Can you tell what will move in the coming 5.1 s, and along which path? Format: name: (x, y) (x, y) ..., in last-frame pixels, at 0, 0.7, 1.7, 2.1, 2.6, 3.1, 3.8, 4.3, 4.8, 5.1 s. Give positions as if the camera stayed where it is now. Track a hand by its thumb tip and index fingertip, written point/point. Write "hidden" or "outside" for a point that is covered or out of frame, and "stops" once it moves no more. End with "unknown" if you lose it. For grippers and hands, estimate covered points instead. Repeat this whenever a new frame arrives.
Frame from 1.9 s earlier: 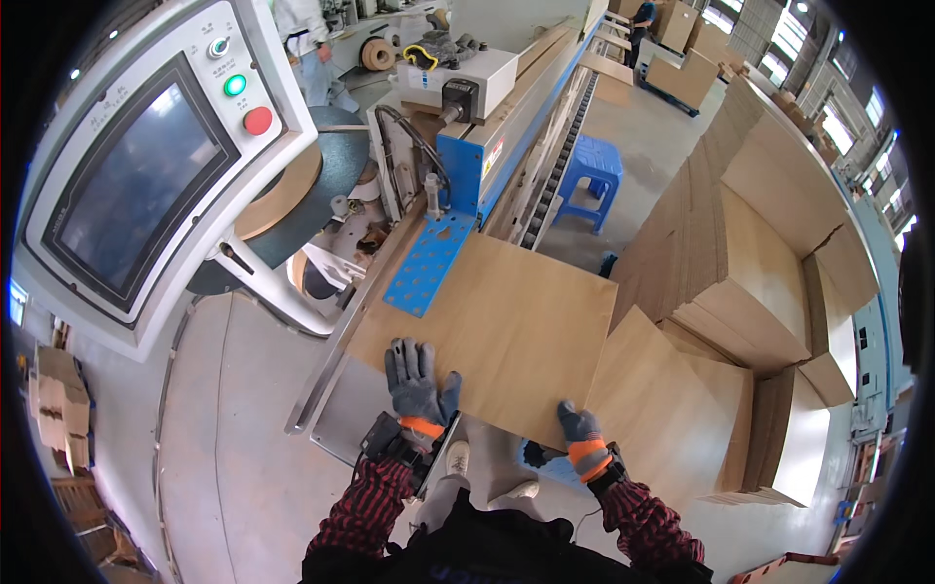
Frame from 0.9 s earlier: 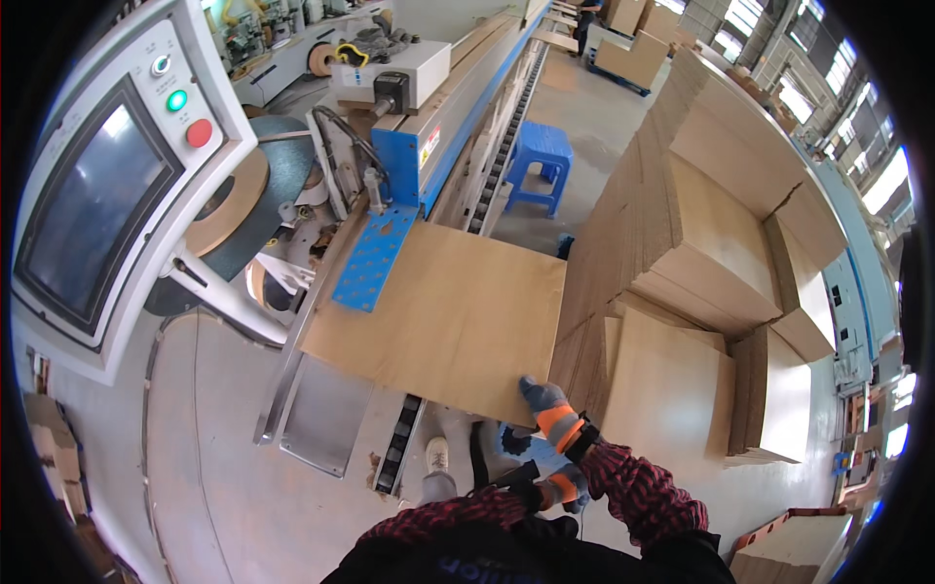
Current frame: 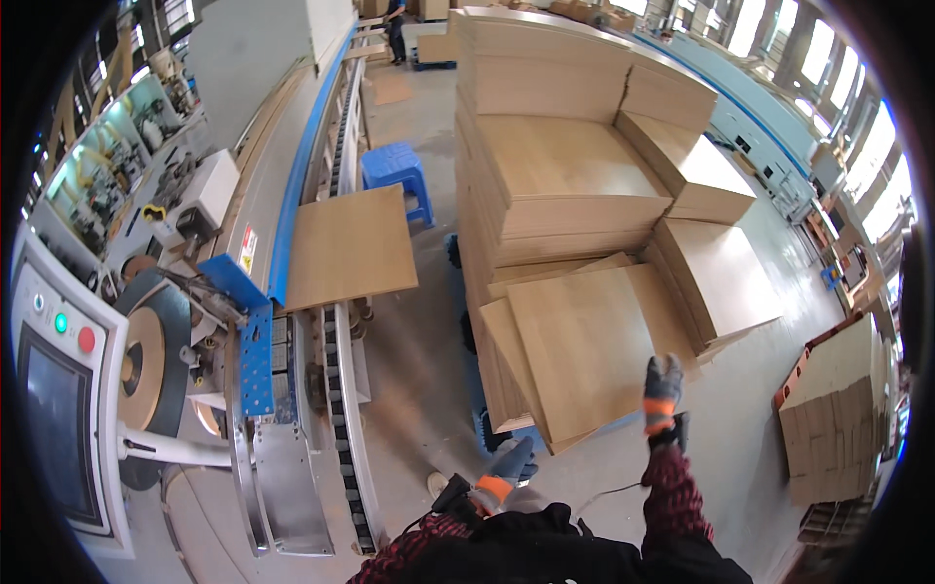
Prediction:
light wood-grain panel: (581, 347) (546, 383) (343, 362) (349, 124) stops
light wood-grain panel: hidden (566, 350) (566, 350) (566, 350) (579, 347) (529, 396) (340, 420) (351, 333) (359, 83) (359, 83)
left hand: (529, 438)/(533, 453) (451, 461)/(461, 470) (354, 436)/(320, 423) (457, 426)/(448, 423) (554, 435)/(545, 433) (430, 457)/(434, 465) (367, 484)/(333, 471) (344, 394)/(314, 378) (526, 445)/(524, 443) (501, 428)/(505, 429)
right hand: (649, 367)/(660, 364) (642, 414)/(638, 425) (430, 380)/(430, 390) (527, 439)/(519, 447) (658, 337)/(678, 332) (626, 421)/(621, 420) (445, 436)/(444, 438) (433, 365)/(444, 362) (660, 340)/(682, 338) (650, 374)/(662, 375)

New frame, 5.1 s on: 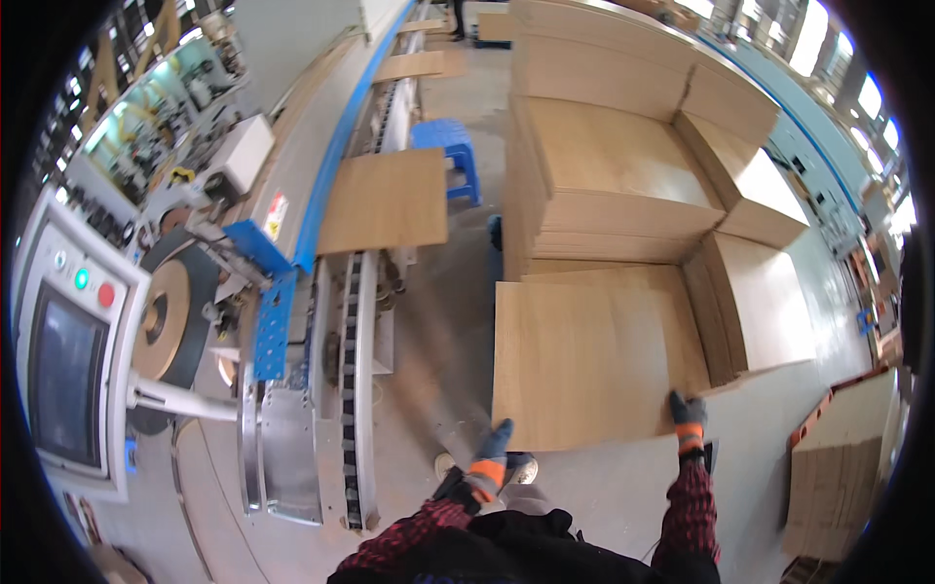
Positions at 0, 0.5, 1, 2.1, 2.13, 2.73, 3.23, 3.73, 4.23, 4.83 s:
light wood-grain panel: (587, 362) (400, 433) (352, 378) (403, 84) stops
light wood-grain panel: hidden (613, 337) (613, 337) (603, 335) (604, 335) (530, 394) (356, 435) (360, 370) (381, 295) (409, 43)
light wood-grain panel: hidden hidden hidden hidden hidden (619, 324) (619, 324) (619, 324) (619, 324) (598, 337)
left hand: (512, 426)/(517, 427) (335, 503)/(312, 510) (365, 454)/(325, 440) (508, 418)/(506, 418) (518, 420)/(516, 418) (424, 453)/(433, 461) (381, 502)/(343, 486) (375, 437)/(346, 417) (351, 357)/(330, 341) (516, 389)/(507, 388)
right hand: (674, 394)/(686, 396) (525, 454)/(522, 458) (458, 416)/(462, 422) (667, 349)/(693, 348) (671, 349)/(697, 349) (616, 426)/(610, 431) (472, 454)/(475, 455) (457, 404)/(464, 411) (482, 356)/(495, 349) (669, 367)/(680, 372)

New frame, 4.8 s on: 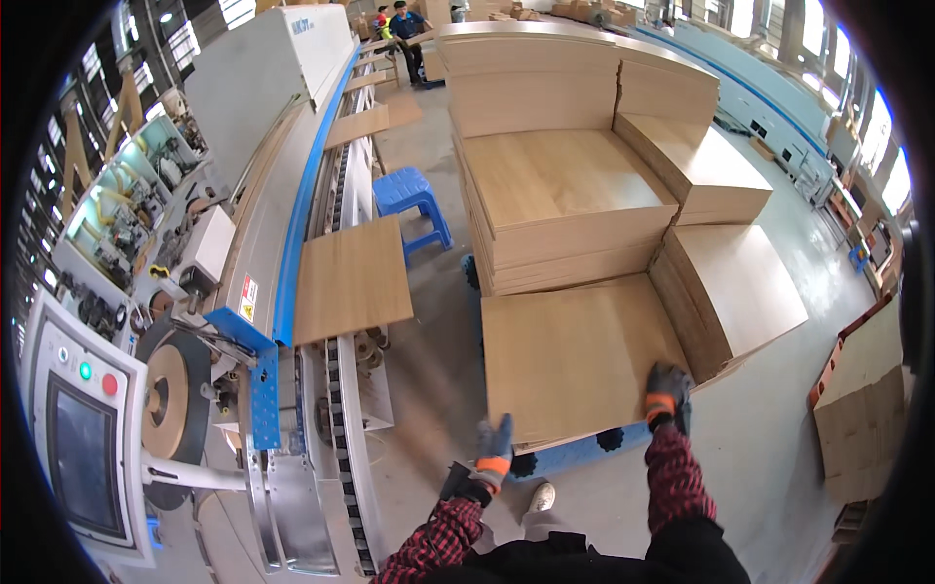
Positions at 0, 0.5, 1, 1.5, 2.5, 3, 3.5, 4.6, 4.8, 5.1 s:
light wood-grain panel: (574, 359) (422, 476) (315, 475) (303, 430) (322, 109) stops
light wood-grain panel: hidden (593, 352) (593, 352) (593, 352) (582, 357) (447, 454) (343, 476) (345, 103) stops
left hand: (503, 424)/(495, 424) (362, 543)/(353, 549) (360, 522)/(328, 513) (345, 472)/(315, 464) (519, 406)/(506, 406) (387, 528)/(369, 526) (354, 525)/(323, 519) (357, 430)/(333, 420) (496, 428)/(489, 422) (503, 404)/(488, 411)
right hand: (658, 370)/(670, 372) (544, 463)/(553, 475) (447, 476)/(461, 482) (433, 426)/(447, 435) (657, 369)/(679, 371) (556, 453)/(561, 464) (447, 505)/(448, 501) (611, 363)/(630, 357) (665, 355)/(686, 358) (641, 387)/(657, 387)

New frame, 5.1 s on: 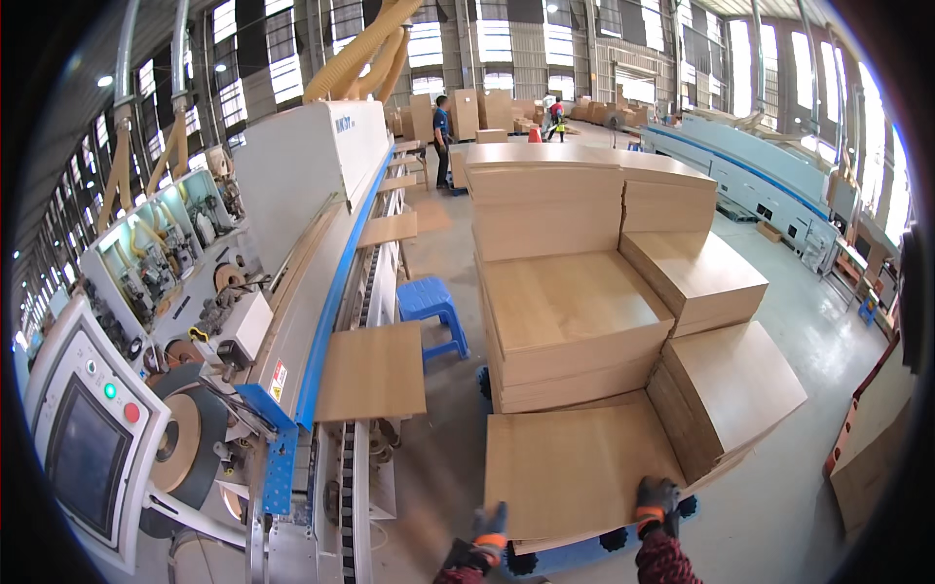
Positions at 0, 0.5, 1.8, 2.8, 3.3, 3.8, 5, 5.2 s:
light wood-grain panel: (577, 470) (430, 549) (370, 454) (388, 225) stops
light wood-grain panel: hidden (590, 463) (590, 463) (481, 537) (358, 549) (336, 516) (388, 360) (388, 360)
light wood-grain panel: hidden hidden hidden (592, 462) (592, 462) (592, 462) (584, 467) (559, 489)
left hand: (505, 504)/(490, 510) outside (328, 495)/(305, 484) outside outside (341, 565)/(307, 557) (526, 505)/(506, 502) (488, 518)/(470, 520)
right hand: (641, 488)/(657, 487) (527, 555)/(538, 561) (435, 486)/(446, 488) (574, 552)/(577, 560) outside (434, 552)/(453, 559) (648, 472)/(669, 468) (635, 508)/(653, 510)

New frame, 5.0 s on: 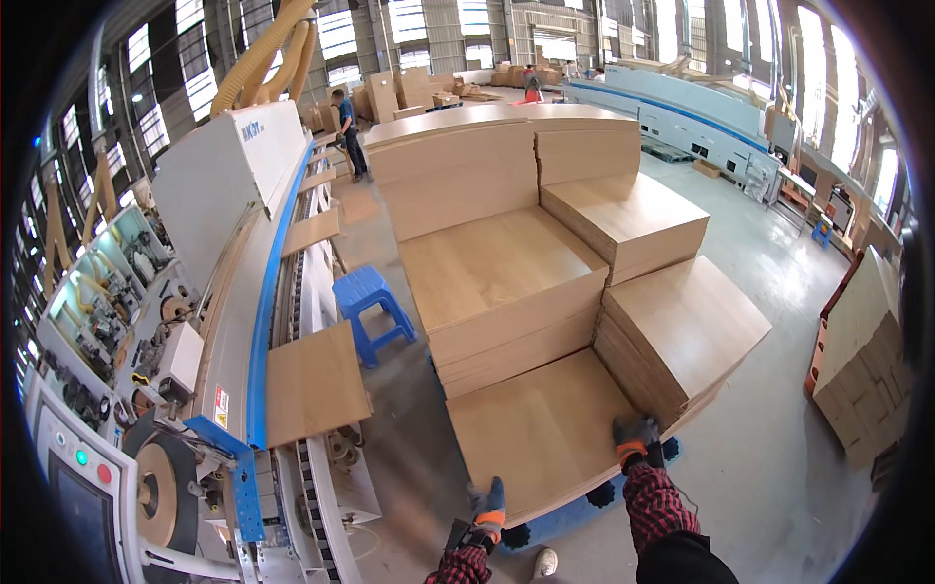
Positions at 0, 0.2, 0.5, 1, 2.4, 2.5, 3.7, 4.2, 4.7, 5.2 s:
light wood-grain panel: (544, 434) (521, 461) (439, 526) (282, 581) (252, 286) stops
light wood-grain panel: hidden (559, 418) (559, 418) (559, 418) (544, 432) (544, 432) (333, 555) (281, 545) (287, 488) (675, 187)
left hand: (494, 483)/(475, 483) (458, 503)/(442, 507) (399, 578)/(389, 582) outside (477, 509)/(470, 509) (479, 504)/(472, 504) outside outside (349, 540)/(333, 533) (483, 475)/(488, 480)
right hand: (614, 427)/(637, 419) (609, 467)/(629, 465) (561, 515)/(575, 525) (459, 575)/(468, 572) (615, 426)/(630, 418) (616, 425)/(634, 418) (453, 566)/(452, 569) (407, 557)/(407, 560) (374, 474)/(386, 478) (686, 426)/(684, 428)

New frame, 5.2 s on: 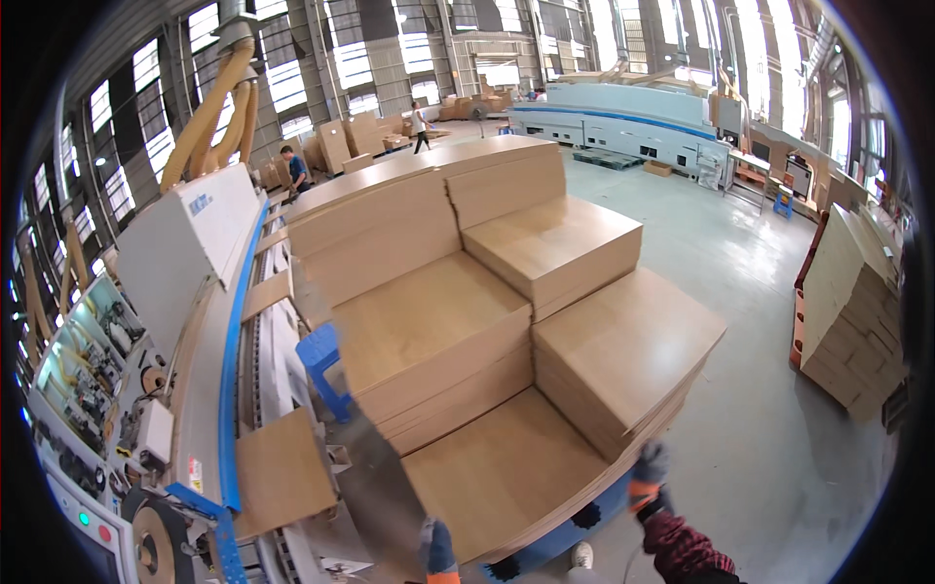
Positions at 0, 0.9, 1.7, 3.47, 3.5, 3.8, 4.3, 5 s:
stack of wood-grain panels: (628, 347) (626, 366) (618, 410) (610, 412) (610, 412) (610, 412) (610, 412) (617, 406)
light wood-grain panel: hidden hidden hidden outside outside outside (280, 512) (270, 433)
left hand: (436, 520)/(442, 524) (556, 408)/(574, 405) (548, 484)/(571, 479) outside outside outside (311, 560)/(288, 556) (600, 477)/(607, 484)
right hand: (645, 446)/(645, 447) (713, 366)/(701, 361) (713, 396)/(697, 392) outside outside (375, 575)/(379, 576) (345, 514)/(357, 511) (698, 344)/(713, 344)

